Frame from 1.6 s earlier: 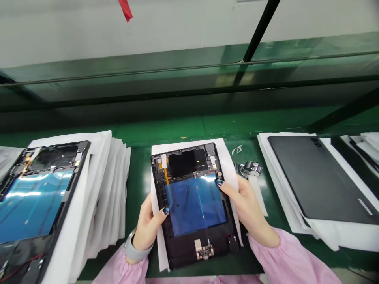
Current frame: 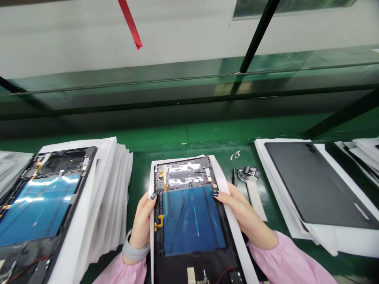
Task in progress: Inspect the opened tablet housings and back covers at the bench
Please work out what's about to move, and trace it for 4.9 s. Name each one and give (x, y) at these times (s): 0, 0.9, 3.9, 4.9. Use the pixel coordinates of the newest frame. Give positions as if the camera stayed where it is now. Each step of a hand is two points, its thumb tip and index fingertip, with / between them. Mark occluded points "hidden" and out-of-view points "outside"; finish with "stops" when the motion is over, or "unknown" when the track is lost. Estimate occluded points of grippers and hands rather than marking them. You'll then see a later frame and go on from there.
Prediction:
opened tablet housing with blue battery on white foam sheet: (193, 220) (192, 206) (195, 212) (195, 212)
left hand: (158, 191)/(165, 189) (163, 185)/(169, 182) (168, 200)/(168, 204) (193, 203)/(196, 209)
right hand: (211, 190)/(204, 183) (211, 184)/(209, 184) (372, 207)/(376, 220) (363, 205)/(357, 189)

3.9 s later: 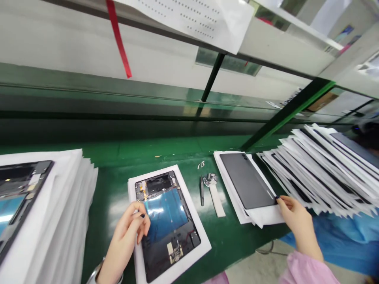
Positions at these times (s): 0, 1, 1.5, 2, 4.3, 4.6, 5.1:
dark gray tablet back cover on white foam sheet: (246, 180) (248, 180) (134, 192) (154, 196) (179, 178) stops
left hand: (143, 212)/(143, 217) (169, 209)/(171, 216) unknown
right hand: (275, 192)/(278, 200) (268, 189)/(265, 180) (201, 241)/(188, 175) (185, 199)/(185, 168) unknown

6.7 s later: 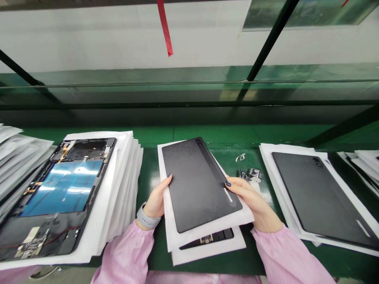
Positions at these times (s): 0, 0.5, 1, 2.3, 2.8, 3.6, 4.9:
dark gray tablet back cover on white foam sheet: (199, 183) (197, 184) (194, 182) (192, 177) (200, 194) (210, 196) (198, 194)
left hand: (172, 177)/(182, 177) (174, 181)/(181, 181) (172, 180)/(184, 181) (168, 178)/(180, 177) (179, 185)/(185, 183) (209, 220)/(200, 197) unknown
right hand: (223, 183)/(218, 185) (230, 187)/(232, 200) (248, 193)/(237, 192) (249, 178)/(233, 174) (217, 187)/(214, 179) (223, 188)/(217, 175) (230, 205)/(221, 186)

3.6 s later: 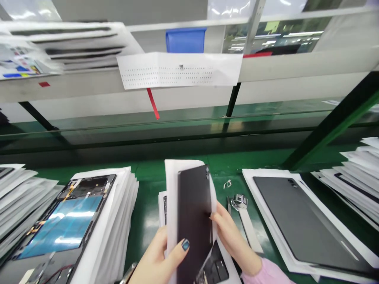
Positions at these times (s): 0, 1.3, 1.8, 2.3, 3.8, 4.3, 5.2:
dark gray tablet back cover on white foam sheet: (194, 221) (185, 222) (191, 240) (187, 235) stops
right hand: (207, 214)/(202, 202) (213, 230)/(207, 212) (227, 232)/(212, 217) (216, 216)/(209, 208) (218, 200)/(214, 201) (216, 204)/(216, 213) (224, 207)/(216, 205)

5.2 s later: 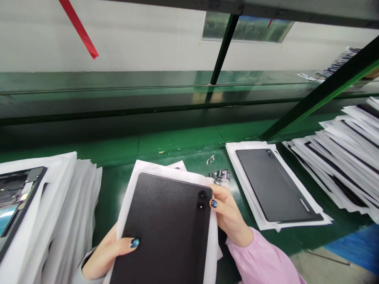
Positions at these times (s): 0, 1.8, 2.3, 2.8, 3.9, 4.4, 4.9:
dark gray tablet back cover on white foam sheet: (165, 237) (168, 234) (171, 229) (168, 235) (168, 234) (174, 226) (170, 227)
left hand: (140, 236)/(141, 219) (134, 245)/(132, 234) unknown
right hand: (212, 200)/(201, 195) (217, 218)/(212, 211) (221, 231)/(212, 212) (218, 222)/(214, 217) (215, 207)/(210, 207) (218, 211)/(211, 211) (208, 186)/(208, 200)

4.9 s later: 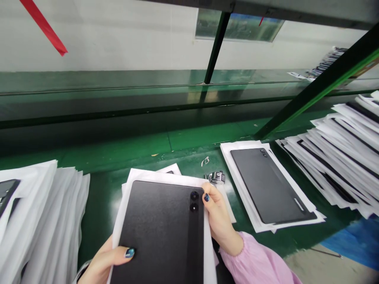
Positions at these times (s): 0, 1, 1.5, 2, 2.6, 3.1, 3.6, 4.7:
dark gray tablet back cover on white foam sheet: (161, 239) (158, 251) (170, 257) (162, 253) (156, 258) (157, 254) (159, 252) (159, 245)
right hand: (201, 192)/(202, 206) (194, 214)/(194, 212) (202, 242)/(201, 234) (201, 221)/(198, 225) (194, 209)/(192, 213) (192, 209)/(195, 213) (192, 207)/(198, 207) (191, 200)/(191, 203)

